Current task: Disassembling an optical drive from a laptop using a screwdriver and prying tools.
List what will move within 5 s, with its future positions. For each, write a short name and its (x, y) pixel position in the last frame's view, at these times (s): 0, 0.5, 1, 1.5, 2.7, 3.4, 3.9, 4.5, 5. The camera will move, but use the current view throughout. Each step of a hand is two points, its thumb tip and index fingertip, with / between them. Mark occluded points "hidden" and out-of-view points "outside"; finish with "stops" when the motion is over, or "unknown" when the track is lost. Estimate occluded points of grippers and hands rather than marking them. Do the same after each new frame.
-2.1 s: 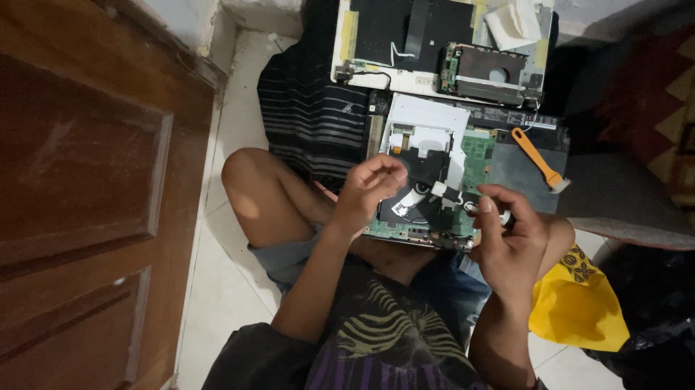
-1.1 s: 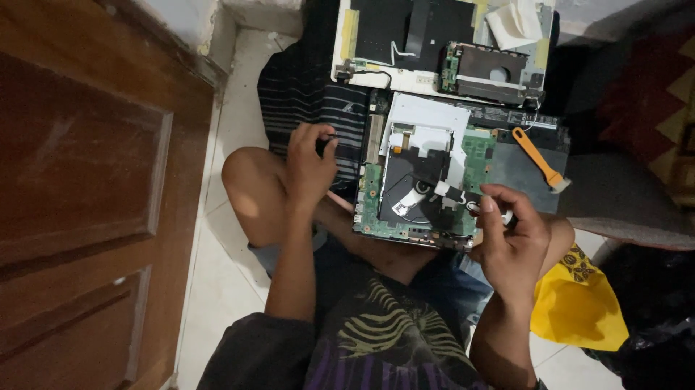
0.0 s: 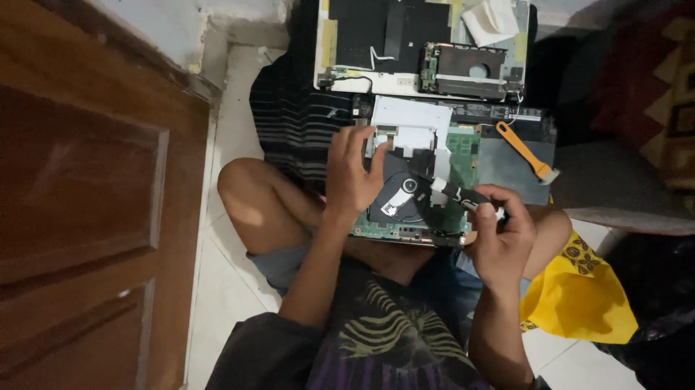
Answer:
black and white screwdriver: (463, 197) (454, 192) (455, 190) (437, 186) (462, 192) (460, 191) (467, 193) (457, 190) (454, 191)
laptop optical drive: (407, 177) (407, 177) (408, 176) (407, 175) (409, 178) (407, 178) (411, 182) (411, 186) (412, 192)
left hand: (387, 146)/(375, 131) (379, 145)/(367, 130) (397, 150)/(366, 115) (398, 146)/(372, 123) (400, 150)/(386, 121) (392, 148)/(376, 119) (397, 159)/(380, 125) (397, 162)/(384, 132) (393, 156)/(388, 138)
right hand: (488, 197)/(483, 188) (447, 207)/(467, 184) (450, 200)/(468, 179) (433, 195)/(447, 182) (504, 189)/(461, 196) (498, 189)/(462, 194) (459, 202)/(484, 184) (454, 201)/(475, 184) (450, 200)/(471, 184)

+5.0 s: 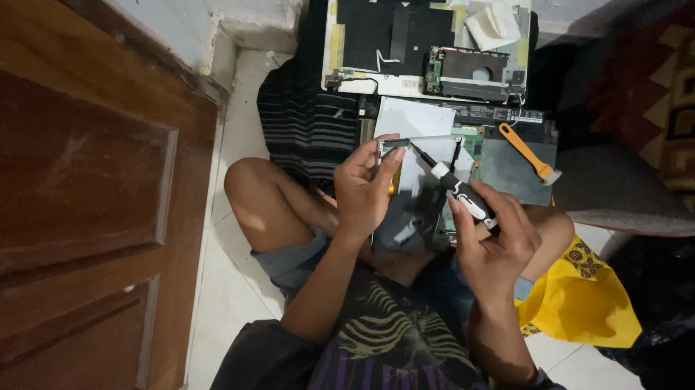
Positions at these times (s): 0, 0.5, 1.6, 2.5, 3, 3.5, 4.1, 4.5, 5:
black and white screwdriver: (457, 187) (456, 185) (508, 218) (460, 203) (462, 194) (464, 192) (477, 180) (471, 180) (471, 179)
laptop optical drive: (416, 190) (416, 200) (402, 187) (428, 185) (428, 184) (428, 184) (433, 189) (430, 186) (428, 183)
left hand: (398, 155)/(393, 138) (401, 146)/(395, 134) (348, 129)/(339, 118) (410, 159)/(401, 142) (407, 159)/(400, 138) (411, 158)/(406, 141) (420, 164)/(418, 147) (412, 160)/(410, 146) (409, 159)/(407, 146)
right hand: (454, 196)/(475, 181) (455, 192)/(474, 179) (511, 235)/(515, 224) (452, 203)/(476, 199) (462, 196)/(480, 190) (467, 197)/(484, 190) (477, 183)/(510, 187) (457, 187)/(510, 161) (469, 183)/(512, 161)

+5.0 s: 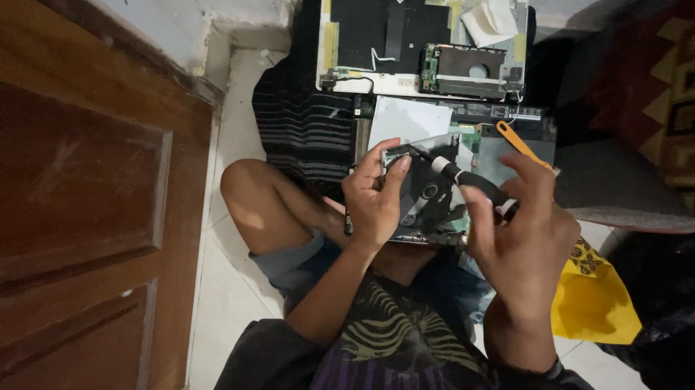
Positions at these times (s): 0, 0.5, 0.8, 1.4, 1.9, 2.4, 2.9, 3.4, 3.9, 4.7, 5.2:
black and white screwdriver: (467, 180) (473, 180) (474, 177) (474, 173) (473, 173) (468, 176) (473, 174) (461, 168) (451, 166) (459, 162) (459, 156)
left hand: (404, 160)/(403, 146) (410, 162)/(408, 148) (412, 163)/(408, 147) (410, 162)/(407, 147) (409, 160)/(407, 146) (409, 160)/(406, 146) (411, 161)/(408, 147) (402, 157)/(401, 146) (394, 152)/(390, 140) (403, 154)/(399, 141) (398, 152)/(396, 142)
right hand: (465, 185)/(508, 161) (472, 182)/(508, 156) (469, 178)/(511, 153) (474, 187)/(517, 145) (464, 184)/(517, 144) (479, 172)/(496, 158) (470, 186)/(509, 154) (455, 176)/(486, 137) (437, 181)/(471, 142) (453, 162)/(488, 136) (461, 153)/(494, 124)

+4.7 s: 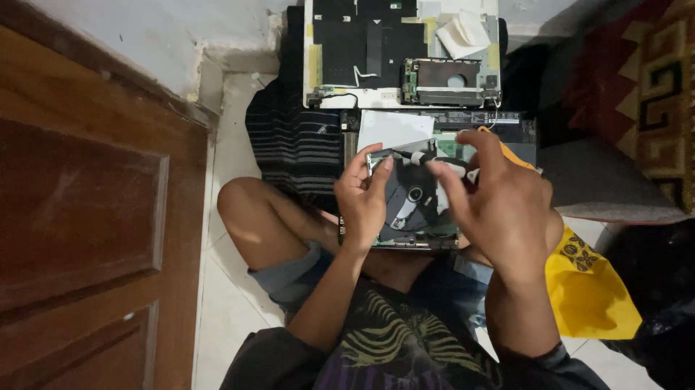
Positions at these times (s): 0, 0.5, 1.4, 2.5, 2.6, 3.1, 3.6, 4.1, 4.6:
black and white screwdriver: (440, 165) (439, 159) (438, 164) (439, 168) (440, 167) (466, 165) (469, 171) (462, 179) (429, 191)
laptop optical drive: (407, 187) (405, 187) (404, 186) (404, 186) (405, 185) (398, 178) (405, 174) (398, 175) (398, 175)
left hand: (388, 161)/(385, 149) (384, 160)/(381, 150) (382, 158)/(379, 148) (383, 162)/(374, 145) (385, 162)/(374, 145) (383, 150)/(371, 137) (390, 144)/(370, 130) (380, 159)/(384, 152) (351, 171)/(356, 175)
right hand: (433, 166)/(465, 139) (440, 156)/(469, 127) (435, 162)/(461, 133) (436, 177)/(457, 144) (437, 179)/(460, 146) (463, 174)/(492, 147) (463, 180)/(491, 154) (458, 183)/(485, 164) (423, 194)/(447, 169)

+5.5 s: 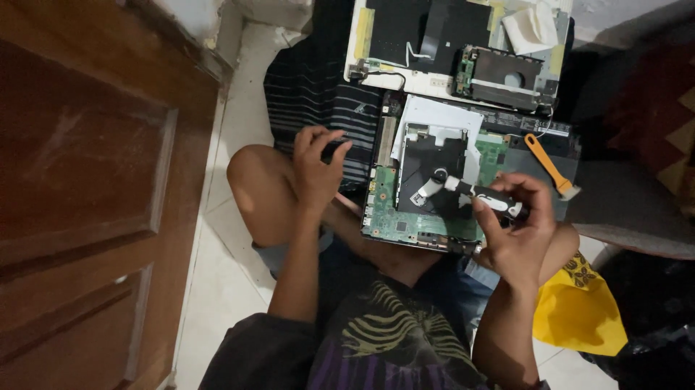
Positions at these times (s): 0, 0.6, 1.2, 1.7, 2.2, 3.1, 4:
black and white screwdriver: (479, 194) (532, 189) (564, 195) (567, 198) (553, 186) (549, 199) (568, 183)
left hand: (350, 142)/(341, 136) (434, 199)/(418, 134) (439, 219)/(439, 143) (437, 232)/(444, 134) (432, 220)/(445, 130) (436, 227)/(432, 140) (432, 178)/(399, 132)
right hand: (476, 196)/(509, 173) (516, 198)/(523, 196) (530, 200)/(534, 197) (522, 193)/(544, 199) (508, 187)/(530, 191) (511, 197)/(526, 211) (496, 183)/(511, 183)

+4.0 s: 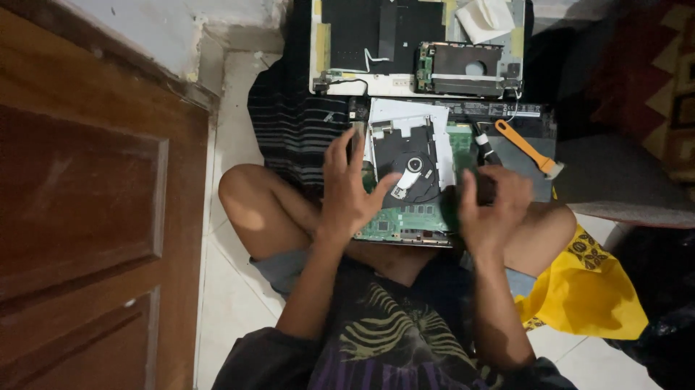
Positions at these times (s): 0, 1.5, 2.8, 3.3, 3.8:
laptop optical drive: (409, 160) (407, 152) (438, 153) stops
left hand: (400, 175)/(363, 135) (384, 174)/(345, 123) (417, 196)/(402, 152) (400, 181)/(393, 163) (401, 180)/(395, 152)
right hand: (466, 172)/(480, 171) (433, 205)/(450, 180) (455, 200)/(476, 184) (450, 198)/(468, 192) (448, 198)/(466, 191)

